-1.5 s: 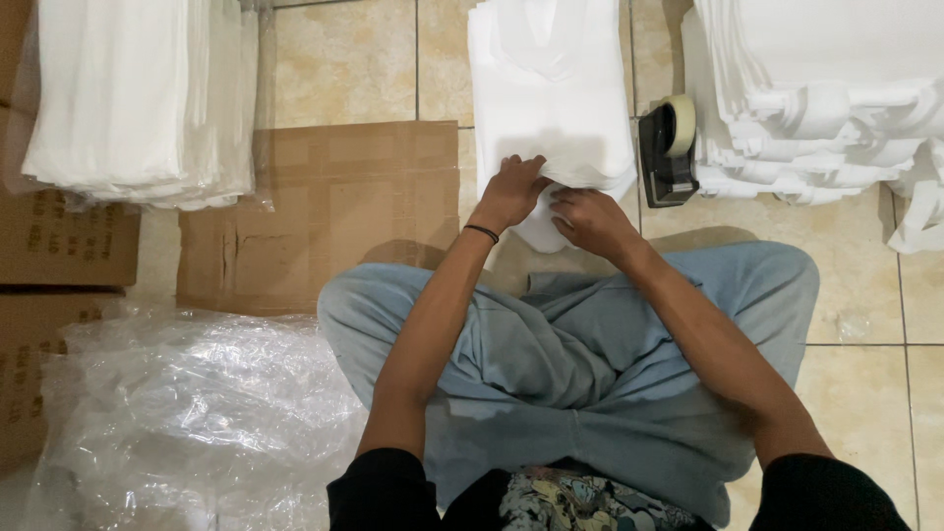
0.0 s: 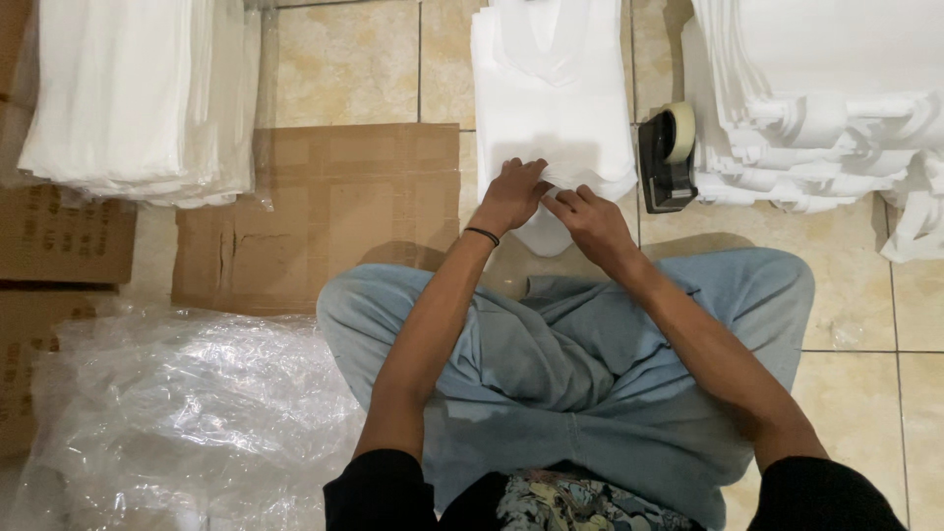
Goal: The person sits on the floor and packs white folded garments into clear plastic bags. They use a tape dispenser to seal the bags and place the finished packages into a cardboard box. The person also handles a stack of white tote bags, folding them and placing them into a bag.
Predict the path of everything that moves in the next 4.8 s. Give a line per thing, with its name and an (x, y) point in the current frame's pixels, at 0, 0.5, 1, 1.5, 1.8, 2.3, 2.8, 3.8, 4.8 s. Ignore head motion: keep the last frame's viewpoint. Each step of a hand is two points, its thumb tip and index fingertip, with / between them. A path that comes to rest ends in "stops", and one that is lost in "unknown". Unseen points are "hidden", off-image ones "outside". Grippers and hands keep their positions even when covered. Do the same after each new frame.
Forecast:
right hand: (567, 208)/(548, 199) (565, 203)/(563, 203) (567, 193)/(570, 198) (563, 184)/(580, 148) (563, 181)/(575, 162) (567, 201)/(576, 193) (534, 249)/(534, 200) (551, 234)/(541, 225) (559, 193)/(562, 191)

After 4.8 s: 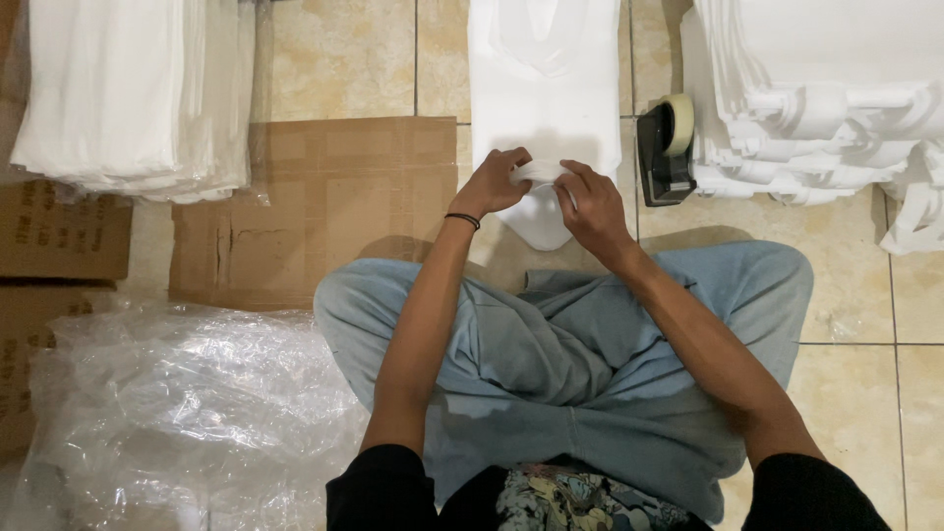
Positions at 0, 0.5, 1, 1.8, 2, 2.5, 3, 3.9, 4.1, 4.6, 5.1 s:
right hand: (556, 187)/(559, 185) (563, 182)/(563, 181) (545, 213)/(548, 213) (541, 248)/(534, 223) (546, 240)/(541, 233) (549, 237)/(550, 227) (556, 221)/(554, 220) (556, 188)/(559, 186) (560, 189)/(556, 187) (560, 186)/(558, 183) (540, 246)/(535, 200)

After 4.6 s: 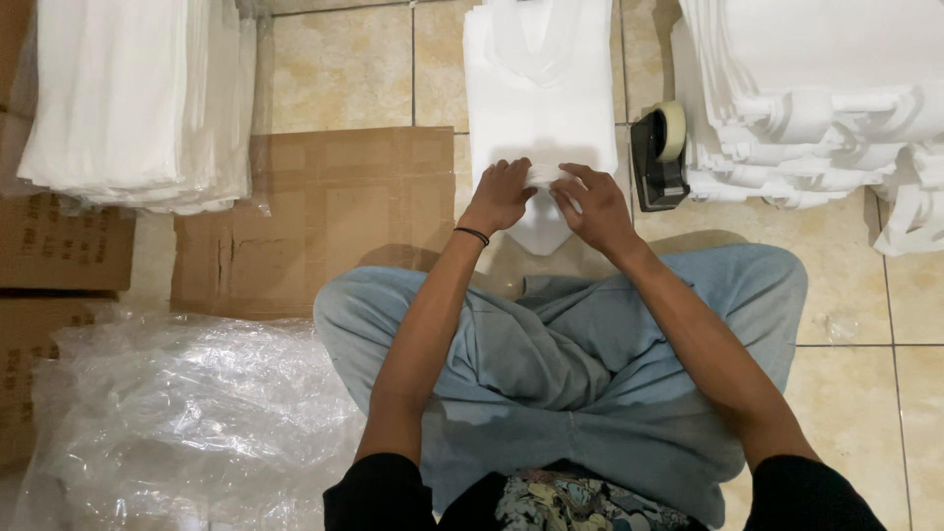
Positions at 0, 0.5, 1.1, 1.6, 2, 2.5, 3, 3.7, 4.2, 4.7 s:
left hand: (534, 190)/(527, 177) (533, 188)/(528, 176) (533, 190)/(529, 175) (533, 191)/(529, 175) (533, 189)/(530, 176) (535, 187)/(532, 170) (532, 190)/(530, 169) (535, 210)/(527, 182) (530, 195)/(527, 177) (530, 194)/(527, 174)
right hand: (556, 191)/(555, 188) (538, 251)/(533, 205) (538, 255)/(535, 234) (540, 249)/(542, 242) (552, 213)/(554, 209) (552, 195)/(554, 191) (554, 193)/(559, 191) (555, 187)/(551, 170) (552, 192)/(549, 173) (525, 255)/(534, 244)

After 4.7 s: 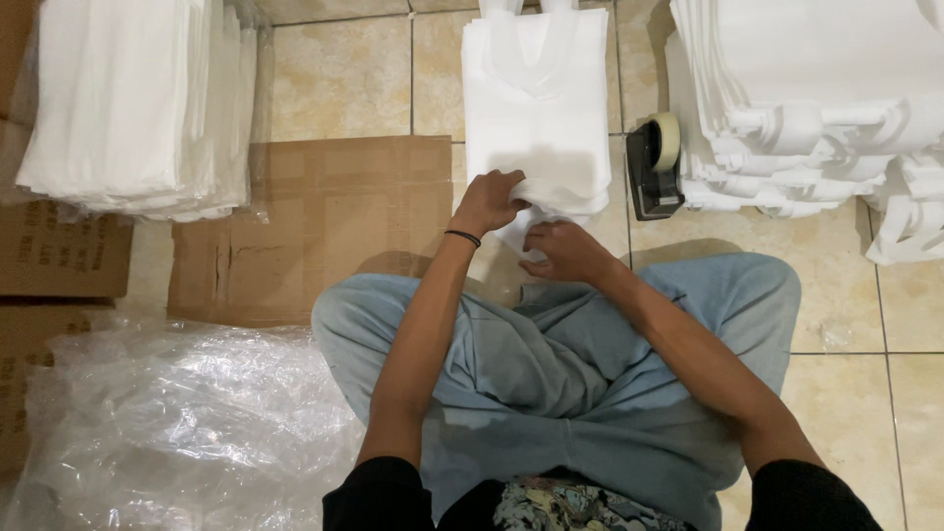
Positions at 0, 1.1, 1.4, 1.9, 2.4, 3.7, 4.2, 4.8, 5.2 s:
left hand: (527, 203)/(523, 184) (526, 205)/(524, 188) (526, 205)/(524, 187) (525, 203)/(522, 186) (526, 202)/(526, 185) (527, 230)/(528, 203) (521, 226)/(528, 203) (515, 228)/(528, 208) (517, 250)/(520, 209)
right hand: (522, 264)/(530, 253) (537, 257)/(546, 258) (539, 252)/(540, 248) (540, 238)/(539, 230) (548, 224)/(544, 214) (548, 227)/(546, 208) (569, 231)/(547, 204) (566, 229)/(545, 212) (564, 238)/(544, 218)

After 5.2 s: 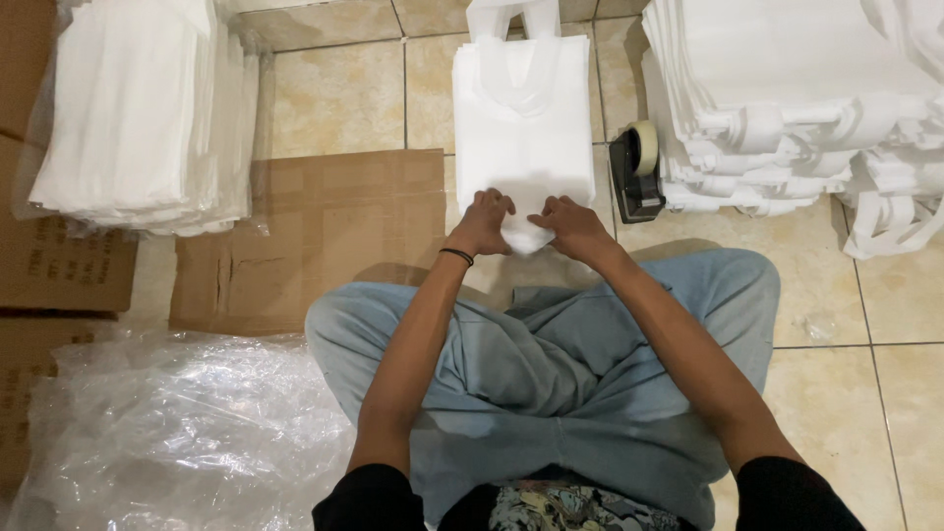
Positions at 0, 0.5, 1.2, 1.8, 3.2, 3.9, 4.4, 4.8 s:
small stack of white tote bags: (524, 142) (523, 142) (524, 144) (524, 142) (530, 123) stops
left hand: (509, 255)/(510, 216) (460, 229)/(458, 159) (464, 228)/(464, 158) (469, 221)/(475, 165) (512, 226)/(526, 179) (507, 226)/(526, 180) (533, 231)/(536, 196) (532, 196)/(530, 193)
right hand: (553, 242)/(533, 223) (579, 230)/(589, 167) (579, 225)/(581, 157) (575, 225)/(582, 151) (525, 239)/(521, 228) (532, 236)/(529, 230) (539, 207)/(534, 206) (540, 203)/(538, 199)

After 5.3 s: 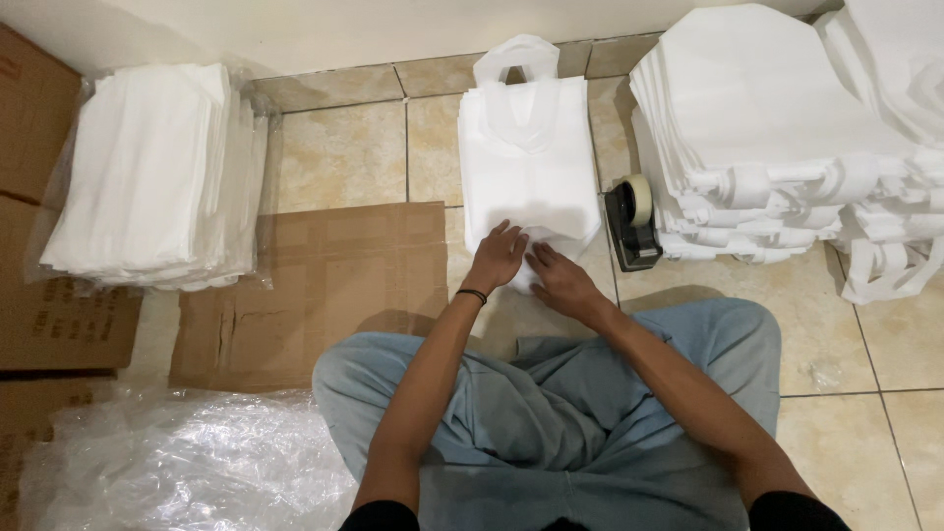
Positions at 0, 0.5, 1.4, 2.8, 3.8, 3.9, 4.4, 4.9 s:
right hand: (532, 285)/(523, 256) (538, 274)/(529, 268) (542, 256)/(537, 251) (536, 276)/(535, 267) (546, 248)/(542, 250) (544, 251)/(539, 250) (545, 247)/(541, 245) (530, 274)/(542, 280)

